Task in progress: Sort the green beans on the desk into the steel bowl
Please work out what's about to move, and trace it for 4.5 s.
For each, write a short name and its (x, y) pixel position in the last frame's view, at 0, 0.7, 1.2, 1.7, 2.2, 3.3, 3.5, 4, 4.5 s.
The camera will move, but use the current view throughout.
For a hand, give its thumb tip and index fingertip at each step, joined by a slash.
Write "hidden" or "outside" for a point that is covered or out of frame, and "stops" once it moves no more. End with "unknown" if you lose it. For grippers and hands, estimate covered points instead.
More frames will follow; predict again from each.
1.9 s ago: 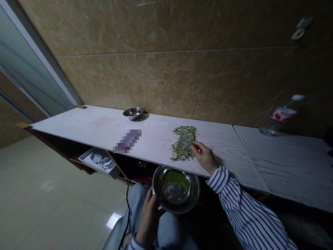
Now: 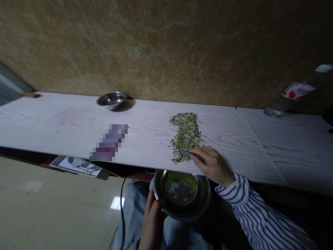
small knife: (187, 154) (190, 156) (194, 158) (192, 163) (179, 159) (189, 150) (194, 145) (193, 149) (190, 154)
left hand: (162, 197)/(160, 182) (162, 195)/(158, 181) (163, 196)/(160, 180) (163, 196)/(160, 180) (161, 193)/(158, 178) (163, 191)/(159, 177) stops
right hand: (191, 156)/(187, 153) (194, 159)/(190, 156) (198, 161)/(193, 158) (197, 166)/(193, 161) (183, 163)/(179, 159) (193, 152)/(191, 151) (198, 147)/(195, 145) (196, 152)/(193, 151) (197, 158)/(193, 157)

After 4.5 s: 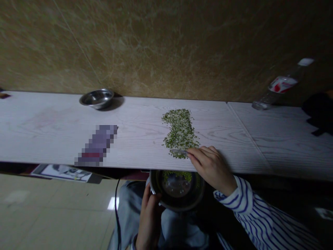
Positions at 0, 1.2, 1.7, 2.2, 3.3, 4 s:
small knife: (184, 152) (193, 163) (195, 166) (196, 169) (193, 166) (190, 166)
right hand: (191, 156)/(186, 154) (197, 166)/(193, 164) (201, 169)/(196, 167) (201, 172)/(196, 168) (199, 170)/(194, 167) (194, 169)/(190, 166)

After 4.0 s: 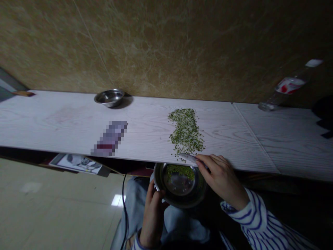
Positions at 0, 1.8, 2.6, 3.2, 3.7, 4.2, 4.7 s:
large steel bowl: (181, 183) (179, 183) (175, 182) (172, 181) (171, 181) stops
small knife: (194, 160) (187, 159) (184, 156) (185, 159) (181, 160) (177, 166) (186, 155)
left hand: (163, 187)/(162, 175) (160, 186)/(159, 174) (157, 188)/(156, 175) (154, 188)/(154, 174) (155, 188)/(153, 175) stops
right hand: (198, 163)/(194, 160) (191, 161)/(188, 159) (188, 159)/(185, 157) (190, 162)/(186, 159) (186, 163)/(182, 161) (183, 167)/(179, 165) (188, 159)/(185, 155)

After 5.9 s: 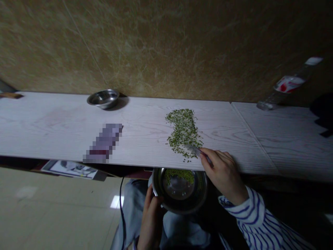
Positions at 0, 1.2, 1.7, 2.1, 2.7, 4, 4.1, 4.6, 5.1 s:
large steel bowl: (180, 189) (186, 192) (187, 191) (186, 191) (185, 191) (185, 193) (185, 194) (187, 193) (188, 194)
small knife: (197, 151) (209, 167) (208, 170) (204, 166) (202, 166) (207, 159) (213, 153) (210, 156) (217, 154)
left hand: (161, 193)/(157, 179) (167, 195)/(164, 181) (168, 196)/(164, 180) (167, 196)/(163, 180) (166, 196)/(162, 181) (165, 198)/(162, 181) (165, 198)/(162, 181) (167, 197)/(164, 180) (168, 198)/(165, 181)
right hand: (201, 156)/(198, 152) (216, 173)/(212, 169) (214, 176)/(209, 172) (209, 172)/(205, 168) (206, 171)/(202, 167) (213, 163)/(209, 159) (217, 158)/(212, 154) (214, 159)/(211, 154) (222, 158)/(217, 153)

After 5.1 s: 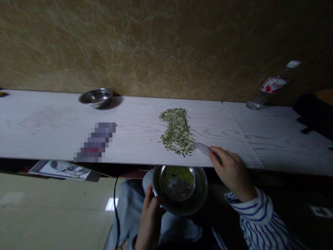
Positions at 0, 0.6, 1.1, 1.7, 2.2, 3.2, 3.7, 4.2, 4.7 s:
small knife: (207, 150) (211, 157) (207, 160) (204, 162) (203, 161) (198, 161) (196, 161) (194, 160) (184, 161)
right hand: (212, 154)/(208, 150) (216, 161)/(211, 157) (212, 165)/(208, 161) (209, 166)/(205, 162) (207, 166)/(204, 162) (204, 165)/(200, 161) (201, 165)/(198, 161) (200, 163)/(196, 160) (190, 163)/(186, 159)

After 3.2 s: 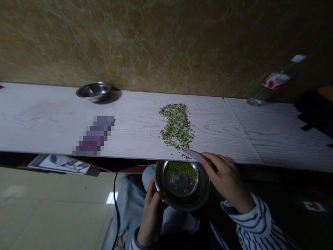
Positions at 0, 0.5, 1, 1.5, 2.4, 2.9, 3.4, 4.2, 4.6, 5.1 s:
large steel bowl: (182, 183) (182, 184) (181, 183) (179, 182) (177, 190) (177, 186) (184, 191) (182, 186) (178, 185) (177, 184)
small knife: (198, 156) (195, 156) (193, 155) (184, 155) (201, 160) (205, 161) (211, 150) (182, 122) (173, 124) (175, 132)
left hand: (163, 187)/(160, 173) (164, 189)/(161, 175) (163, 188)/(159, 173) (159, 188)/(158, 174) (156, 194)/(153, 181) (162, 196)/(155, 183) (165, 194)/(158, 182) (163, 192)/(156, 180) (161, 190)/(154, 178) (160, 190)/(154, 177)
right hand: (203, 160)/(199, 156) (201, 159)/(197, 156) (199, 158)/(195, 155) (189, 158)/(185, 154) (209, 165)/(204, 160) (212, 167)/(209, 161) (217, 155)/(214, 150) (185, 124)/(182, 123) (178, 122)/(174, 123) (179, 130)/(176, 131)

